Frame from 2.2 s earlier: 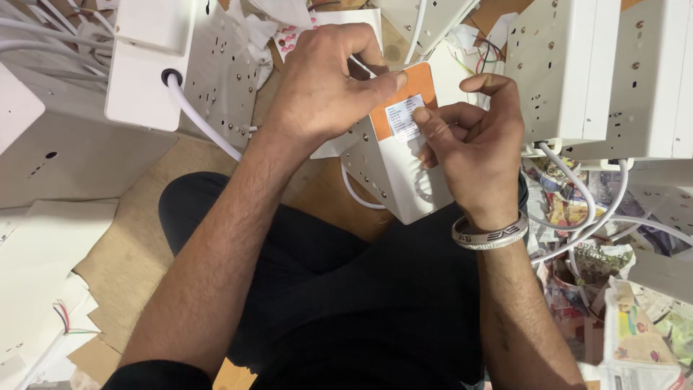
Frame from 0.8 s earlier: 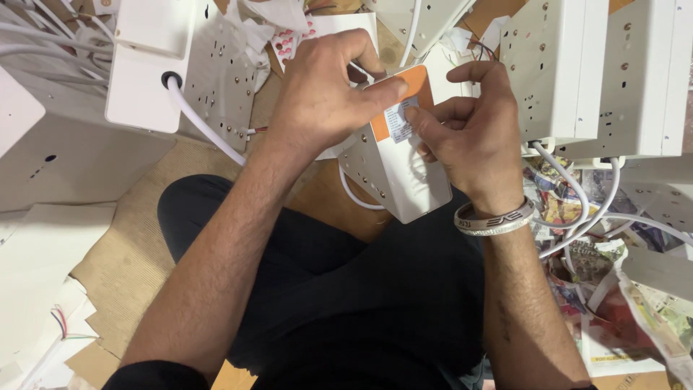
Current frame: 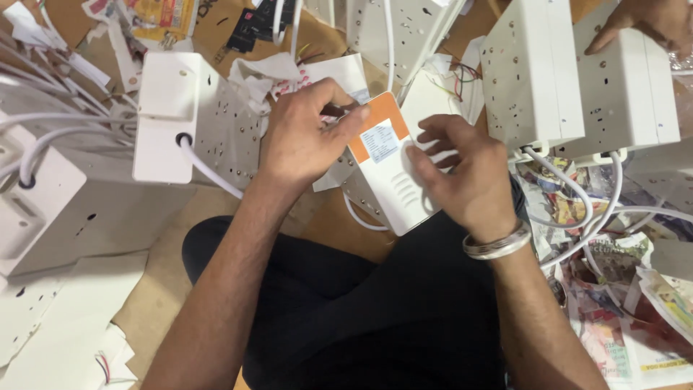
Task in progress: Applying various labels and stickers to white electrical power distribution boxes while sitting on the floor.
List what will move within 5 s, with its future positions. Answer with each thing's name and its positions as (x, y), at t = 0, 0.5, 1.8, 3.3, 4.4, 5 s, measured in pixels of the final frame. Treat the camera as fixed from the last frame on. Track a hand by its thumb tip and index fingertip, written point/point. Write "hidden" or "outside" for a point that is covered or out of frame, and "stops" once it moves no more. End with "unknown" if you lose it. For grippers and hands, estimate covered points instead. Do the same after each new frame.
white distribution box with cable: (388, 168) (396, 171) (372, 152) (373, 131) (649, 51) (613, 48)
orange L-shaped template card: (378, 115) (407, 109) (311, 71) (297, 86) (322, 218) (330, 215)
silver printed label sticker: (380, 141) (390, 138) (370, 125) (376, 98) hidden hidden
left hand: (365, 111)/(349, 109) (375, 127)/(390, 78) (306, 81)/(313, 84) (299, 98)/(306, 86) (318, 224)/(322, 227) (328, 222)/(330, 225)
right hand: (411, 149)/(425, 126) (415, 148)/(430, 124) (364, 139)/(400, 102) (351, 186)/(387, 161) (660, 13)/outside (616, 58)/(624, 57)

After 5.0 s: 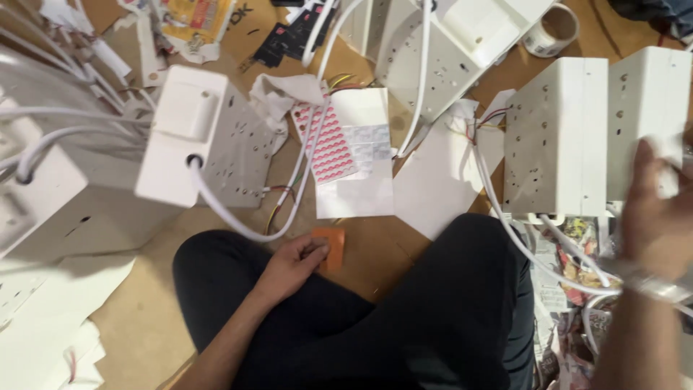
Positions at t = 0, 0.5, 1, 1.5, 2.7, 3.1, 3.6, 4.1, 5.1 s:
white distribution box with cable: (204, 139) (204, 139) (204, 139) (204, 139) (207, 133) (201, 137) (318, 116) (348, 151) (326, 191)
orange L-shaped template card: (329, 246) (339, 235) (353, 215) (368, 222) (376, 217) (368, 235) (377, 294) stops
left hand: (325, 251)/(327, 252) (252, 252)/(248, 245) (207, 344)/(173, 336) (221, 289)/(205, 276) (220, 148)/(158, 99) (216, 167)/(165, 121) (322, 162)/(264, 76) (363, 205)/(312, 130) (324, 271)/(276, 215)
right hand: (643, 141)/(651, 139) (354, 229)/(355, 218) (368, 214)/(369, 207) (380, 214)/(376, 198) (386, 213)/(388, 200) (375, 207)/(389, 178) (344, 146)/(377, 78) (389, 166)/(390, 134) (372, 170)/(376, 149)

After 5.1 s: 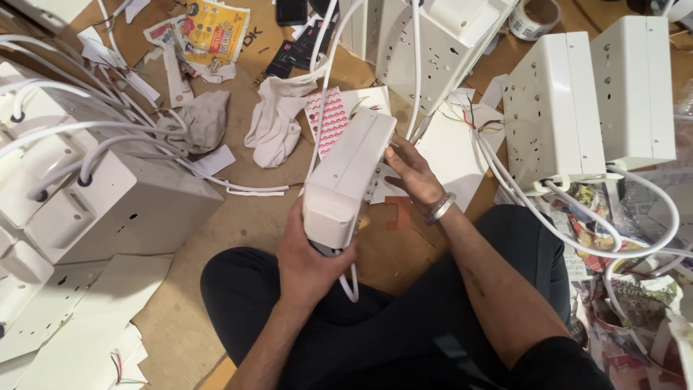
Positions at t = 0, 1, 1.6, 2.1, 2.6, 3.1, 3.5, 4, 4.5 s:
white distribution box with cable: (349, 175) (331, 180) (335, 165) (320, 173) (321, 172) (335, 182) (334, 180) (331, 179) (314, 190)
orange L-shaped template card: (402, 211) (402, 211) (402, 211) (413, 193) (420, 183) (304, 145) (292, 128) (298, 125) (293, 129)
left hand: (354, 241)/(306, 192) (258, 198)/(276, 194) (335, 150)/(319, 115) (284, 129)/(287, 116) (284, 123)/(289, 111) (291, 121)/(313, 115) (317, 143)/(316, 115) (307, 132)/(310, 113) (289, 140)/(286, 134)
right hand: (390, 152)/(391, 137) (389, 178)/(388, 157) (325, 200)/(360, 148) (424, 229)/(425, 204) (437, 169)/(438, 157) (353, 151)/(341, 137) (350, 155)/(332, 132) (333, 136)/(340, 134) (395, 153)/(395, 146)

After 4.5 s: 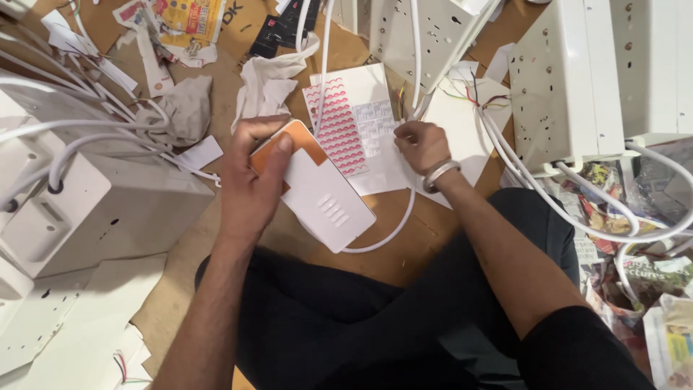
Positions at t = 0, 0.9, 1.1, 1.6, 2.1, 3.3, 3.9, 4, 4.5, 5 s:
orange L-shaped template card: (288, 147) (284, 144) (284, 142) (283, 141) (285, 141) (287, 132) (296, 141) (295, 142) (292, 146) (290, 147)
silver printed label sticker: hidden hidden hidden hidden (390, 116) (390, 117) (387, 124) (385, 125) (378, 145) (382, 146)
right hand: (398, 139)/(397, 131) (391, 115)/(399, 92) (393, 111)/(392, 94) (395, 112)/(394, 101) (396, 110)/(394, 104) (398, 123)/(396, 117) (406, 133)/(409, 119) (404, 135)/(405, 119) (400, 150)/(399, 135) (397, 150)/(397, 139)

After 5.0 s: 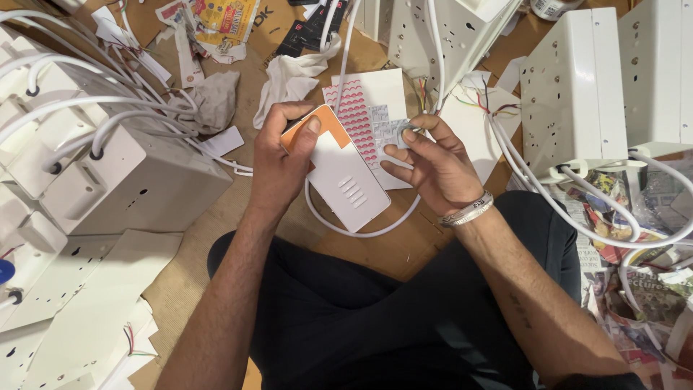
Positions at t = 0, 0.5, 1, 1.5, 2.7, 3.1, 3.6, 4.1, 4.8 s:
orange L-shaped template card: (318, 125) (319, 124) (319, 125) (337, 131) stops
silver printed label sticker: (401, 133) (399, 128) (399, 133) (345, 158) (340, 157) stops
left hand: (315, 122)/(311, 113) (313, 124)/(311, 113) (315, 123)/(311, 114) (327, 130)/(319, 121) stops
right hand: (413, 138)/(415, 127) (408, 147)/(409, 113) (410, 141)/(409, 132) (355, 163)/(376, 133) (350, 160)/(373, 139) (351, 159)/(374, 137) (347, 158)/(372, 134) stops

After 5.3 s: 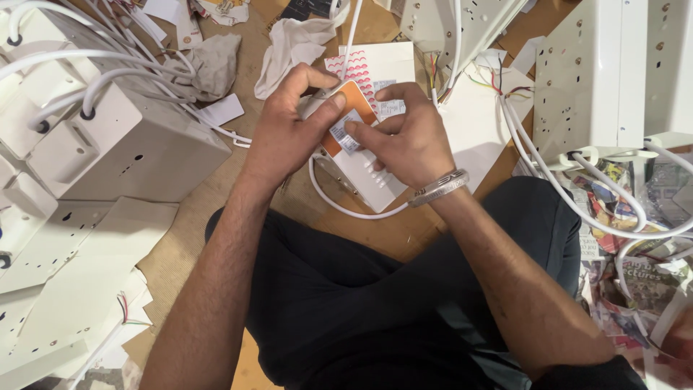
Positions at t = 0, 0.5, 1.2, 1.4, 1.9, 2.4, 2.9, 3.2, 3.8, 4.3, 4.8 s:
white distribution box with cable: (357, 154) (349, 156) (330, 142) (329, 148) (329, 139) (329, 138) (319, 120) (352, 124) outside outside outside
orange L-shaped template card: (351, 101) (327, 100) (262, 51) (275, 57) (269, 49) (272, 49) (257, 34) (291, 32) (566, 201) (507, 247) (501, 257)
silver printed label sticker: (348, 131) (338, 126) (320, 123) (316, 130) (316, 118) (316, 119) (302, 99) (340, 104) hidden hidden hidden
left hand: (342, 101)/(332, 89) (328, 100)/(319, 80) (242, 48)/(262, 42) (266, 53)/(285, 49) (262, 47)/(281, 51) (261, 50)/(279, 50) (249, 38)/(264, 39) (275, 30)/(284, 25) (547, 212)/(563, 204) (510, 240)/(515, 241) (497, 252)/(508, 241)
right hand: (352, 126)/(380, 101) (361, 150)/(376, 131) (349, 144)/(361, 128) (318, 119)/(335, 105) (327, 107)/(330, 101) (325, 124)/(335, 102) (324, 213)/(356, 139) (335, 173)/(344, 147) outside outside outside

